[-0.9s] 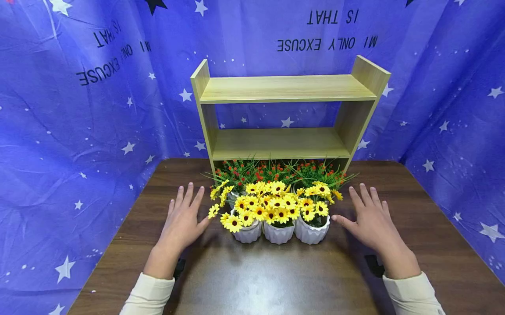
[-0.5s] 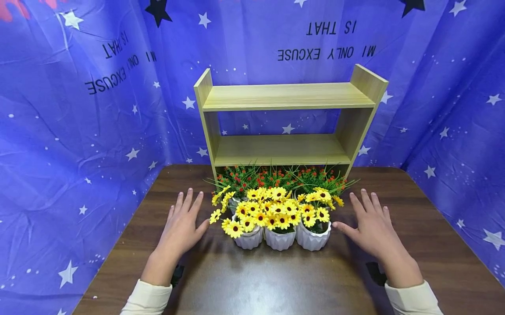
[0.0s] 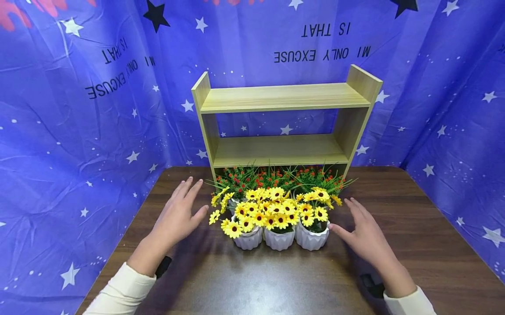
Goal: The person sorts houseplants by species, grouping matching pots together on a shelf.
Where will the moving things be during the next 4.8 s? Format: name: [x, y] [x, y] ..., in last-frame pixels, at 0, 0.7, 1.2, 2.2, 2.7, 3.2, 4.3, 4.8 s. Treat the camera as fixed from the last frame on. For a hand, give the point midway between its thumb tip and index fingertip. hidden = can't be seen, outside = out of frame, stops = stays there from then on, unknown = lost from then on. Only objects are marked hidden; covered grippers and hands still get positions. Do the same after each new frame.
yellow daisies in white ribbed pot: [313, 222] [313, 222] [313, 222] [313, 222] [313, 222] [314, 222] [317, 218] [322, 213]
left hand: [203, 193] [200, 108] [199, 92] [206, 91] stops
right hand: [339, 212] [331, 220] [325, 222] [322, 223] [320, 227] [319, 229] [323, 225] [328, 220]

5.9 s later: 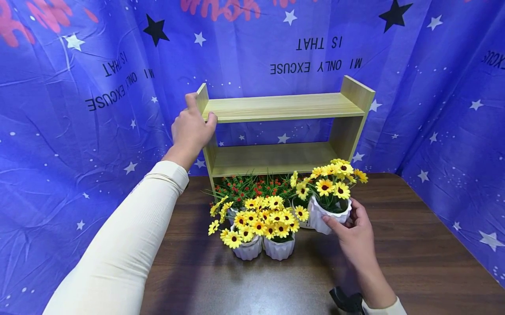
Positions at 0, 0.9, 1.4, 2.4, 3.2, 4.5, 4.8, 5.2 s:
yellow daisies in white ribbed pot: [331, 198] [338, 163] [342, 132] [334, 86] [329, 77] [318, 71] stops
right hand: [336, 207] [344, 172] [347, 141] [340, 96] [335, 87] [327, 78] [333, 75] [342, 81]

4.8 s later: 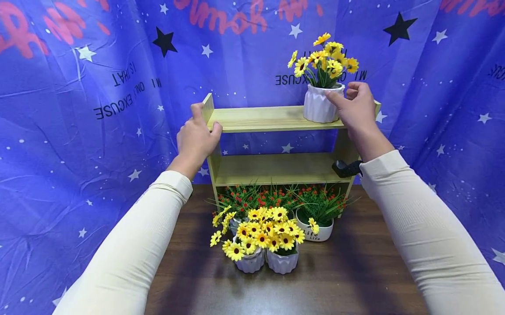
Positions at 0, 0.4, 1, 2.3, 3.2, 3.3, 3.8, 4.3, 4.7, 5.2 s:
right hand: [338, 86] [347, 92] [347, 144] [330, 226] [299, 248] [296, 251] [289, 248] [283, 245] stops

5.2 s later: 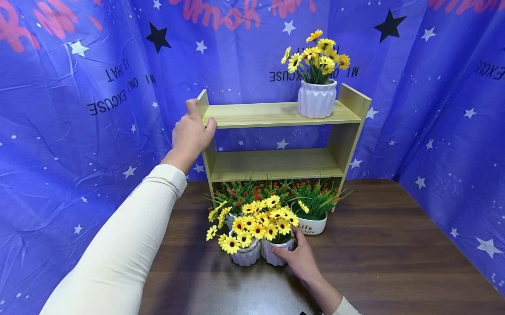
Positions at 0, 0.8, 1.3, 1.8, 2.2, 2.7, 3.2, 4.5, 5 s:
yellow daisies in white ribbed pot: [277, 232] [282, 223] [287, 213] [291, 201] [297, 186] [302, 149] [302, 114] [283, 88] [278, 84]
right hand: [279, 238] [287, 230] [292, 221] [295, 211] [302, 194] [306, 160] [306, 126] [289, 100] [283, 94]

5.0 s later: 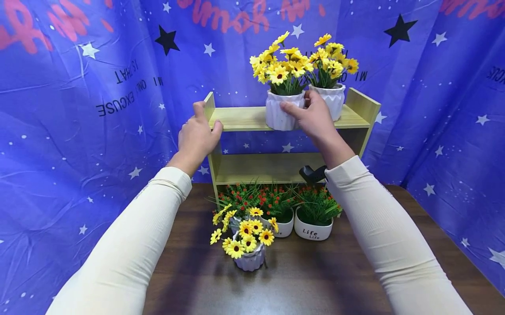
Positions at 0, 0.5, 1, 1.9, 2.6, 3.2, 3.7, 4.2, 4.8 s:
right hand: [290, 98] [286, 93] [288, 94] [301, 155] [292, 197] [286, 219] [279, 232] [264, 245] [258, 252]

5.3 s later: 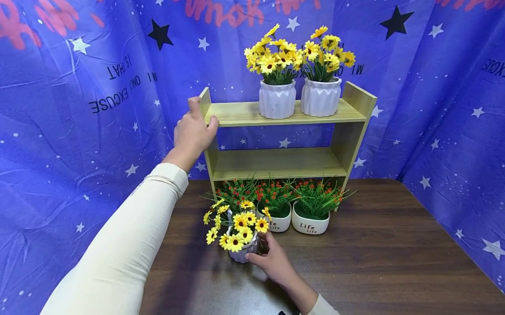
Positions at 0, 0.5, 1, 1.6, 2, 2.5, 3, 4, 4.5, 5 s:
yellow daisies in white ribbed pot: [241, 234] [234, 235] [231, 236] [231, 235] [233, 231] [241, 222] [249, 204] [258, 144] [254, 107] [246, 100]
right hand: [250, 245] [242, 239] [237, 241] [235, 239] [238, 236] [248, 227] [259, 210] [265, 150] [258, 117] [250, 108]

